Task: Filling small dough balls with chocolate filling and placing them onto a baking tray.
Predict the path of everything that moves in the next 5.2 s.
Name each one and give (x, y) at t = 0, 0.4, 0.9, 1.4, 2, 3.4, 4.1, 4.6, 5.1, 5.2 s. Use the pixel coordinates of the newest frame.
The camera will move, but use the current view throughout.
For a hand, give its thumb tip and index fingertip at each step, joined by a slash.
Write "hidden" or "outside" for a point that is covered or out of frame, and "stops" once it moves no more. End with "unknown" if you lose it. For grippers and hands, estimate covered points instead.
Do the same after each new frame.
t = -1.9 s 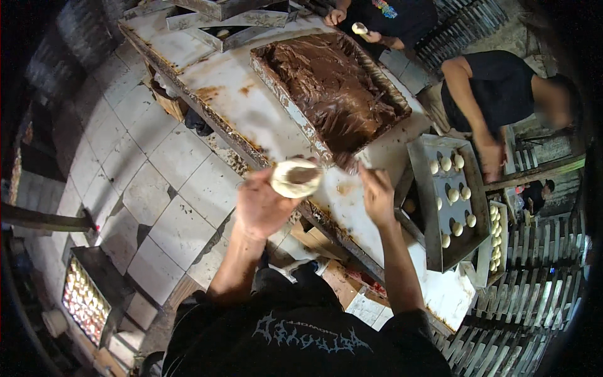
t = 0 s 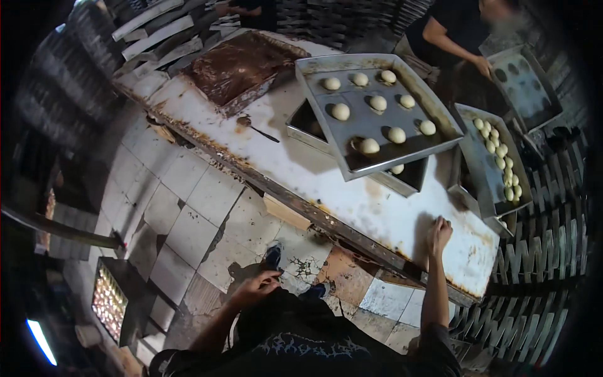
metal spoon: (256, 129) (256, 129) (256, 129) (256, 129) (256, 129) (229, 112) (210, 109) (245, 122) stops
pale dough ball: hidden hidden (382, 73) (360, 109) stops
pale dough ball: hidden hidden hidden hidden hidden (226, 146) (167, 107) (197, 169) (343, 214) (377, 215)
left hand: (284, 282)/(287, 269) (254, 238)/(262, 230) (250, 238)/(257, 234) (271, 246)/(276, 238) (324, 285)/(323, 276) (230, 160)/(234, 147) (159, 114)/(173, 105) (189, 166)/(207, 152) (345, 215)/(353, 206) (381, 215)/(383, 208)
right hand: (434, 222)/(432, 227) (405, 253)/(408, 248) (400, 76)/(402, 70) (455, 140)/(460, 137) (506, 183)/(509, 180) (234, 114)/(238, 111) (215, 107)/(214, 104) (216, 145)/(217, 151) (353, 225)/(356, 211) (382, 235)/(384, 217)

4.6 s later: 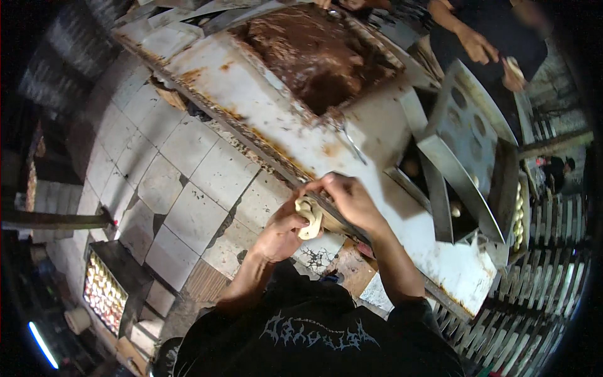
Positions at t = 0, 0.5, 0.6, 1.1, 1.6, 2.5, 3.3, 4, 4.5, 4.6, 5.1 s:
metal spoon: (350, 140) (350, 140) (350, 140) (350, 140) (350, 140) (350, 140) (350, 140) (350, 140) (351, 138) (347, 135) (328, 80)
pale dough ball: (308, 216) (443, 280) (457, 278) (448, 265) (462, 247) (489, 205) stops
pale dough ball: hidden hidden hidden hidden hidden hidden (520, 237) (452, 287) (347, 221) (327, 207) (317, 146)
left hand: (303, 215)/(314, 184) (440, 277)/(444, 267) (457, 275)/(457, 268) (444, 271)/(452, 253) (396, 260)/(401, 244) (404, 272)/(408, 257) (444, 303)/(443, 292) (452, 293)/(455, 272) (343, 224)/(347, 210) (323, 206)/(330, 193) (304, 157)/(320, 137)
right hand: (328, 177)/(321, 180) (443, 285)/(448, 275) (452, 288)/(458, 277) (457, 257)/(456, 254) (445, 258)/(448, 257) (505, 245)/(505, 239) (517, 229)/(516, 231) (456, 280)/(456, 277) (368, 172)/(359, 171) (359, 143)/(368, 134) (334, 81)/(335, 81)

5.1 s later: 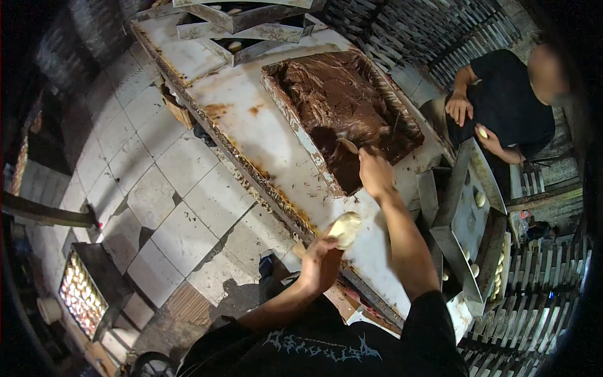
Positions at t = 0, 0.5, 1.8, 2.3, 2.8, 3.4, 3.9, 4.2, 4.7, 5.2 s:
metal spoon: (354, 150) (347, 199) (362, 209) stops
pale dough ball: (345, 229) (308, 200) (407, 327) (444, 326) (435, 325) (425, 324) (437, 323) (447, 337) (440, 346) (443, 319)
left hand: (334, 241)/(347, 217) (295, 194)/(310, 189) (407, 328)/(409, 313) (447, 326)/(449, 319) (434, 317)/(443, 302) (400, 335)/(405, 321) (419, 336)/(422, 326) (432, 342)/(438, 331) (437, 341)/(434, 339) (266, 307)/(262, 302)
right hand: (360, 153)/(359, 152) (354, 209)/(352, 203) (415, 328)/(417, 323) (437, 342)/(444, 337) (433, 307)/(432, 304) (421, 320)/(427, 317) (435, 323)/(440, 317) (453, 340)/(449, 325) (446, 347)/(442, 334) (441, 313)/(447, 309)

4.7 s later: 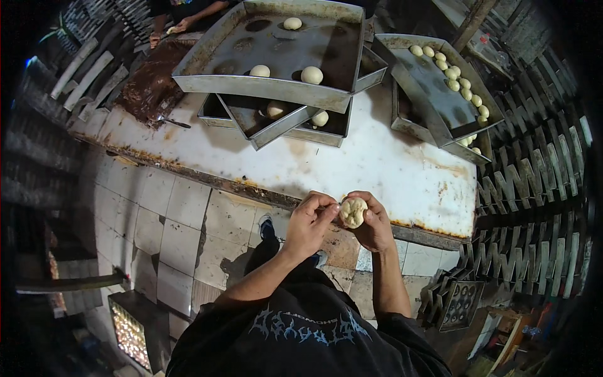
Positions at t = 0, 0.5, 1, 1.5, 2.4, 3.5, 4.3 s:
metal spoon: (171, 122) (171, 122) (171, 122) (171, 122) (171, 122) (171, 122) (151, 111)
pale dough ball: (352, 212) (394, 180) (363, 136) (301, 64) (222, 67) stops
pale dough ball: hidden hidden hidden hidden (466, 75) (201, 185) (142, 148)
left hand: (334, 205)/(334, 204) (167, 235)/(173, 237) (225, 288)/(231, 285) (228, 255)/(231, 258) (240, 261)/(244, 264) (212, 194)/(215, 180) (139, 152)/(146, 141)
right hand: (367, 210)/(350, 192) (386, 174)/(393, 165) (395, 181)/(398, 180) (287, 53)/(295, 51) (469, 81)/(471, 74) (190, 168)/(191, 163) (155, 104)/(159, 104)

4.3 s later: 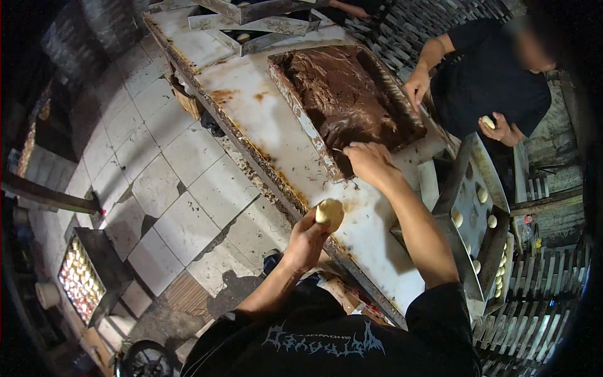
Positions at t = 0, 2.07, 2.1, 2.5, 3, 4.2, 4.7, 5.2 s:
metal spoon: (339, 150) (357, 193) stops
pale dough ball: (329, 215) (419, 316) (421, 319) (436, 311) hidden (485, 235) stops
pale dough ball: hidden hidden hidden hidden hidden hidden (492, 288) (457, 317)
left hand: (329, 223)/(332, 203) (431, 313)/(430, 309) (433, 317)/(433, 313) (440, 320)/(447, 311) (396, 319)/(401, 311) (383, 315)/(378, 303) (395, 321)/(383, 313) (437, 321)/(437, 317)
right hand: (355, 153)/(353, 151) (425, 332)/(434, 328) (426, 334)/(435, 331) (447, 320)/(450, 318) (436, 320)/(439, 319) (519, 237)/(513, 241) (497, 283)/(498, 283) (455, 321)/(462, 314)

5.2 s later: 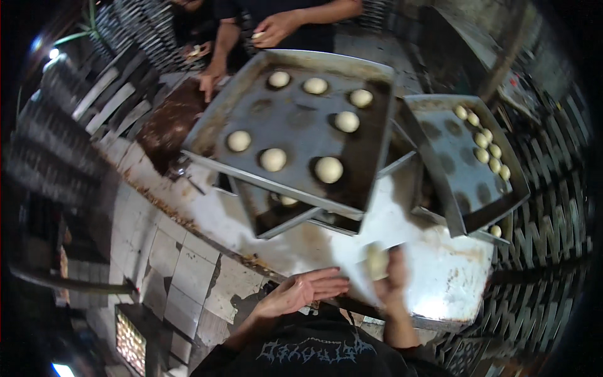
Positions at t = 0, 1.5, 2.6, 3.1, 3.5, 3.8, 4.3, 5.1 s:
metal spoon: (189, 181) (165, 168) (189, 181) stops
pale dough ball: (376, 261) (161, 209) (177, 241) (275, 273) (356, 272) (379, 256) hidden hidden
left hand: (295, 276)/(327, 269) (149, 211)/(157, 201) (176, 242)/(183, 224) (274, 273)/(279, 256) (355, 275)/(363, 260) (378, 264)/(387, 246) (277, 282)/(280, 274) (236, 267)/(245, 258)
right hand: (377, 269)/(382, 253) (166, 165)/(172, 165) (168, 236)/(175, 231) (275, 296)/(272, 287) (360, 297)/(363, 289) (406, 250)/(404, 245) (412, 249)/(413, 252) (308, 83)/(326, 79)

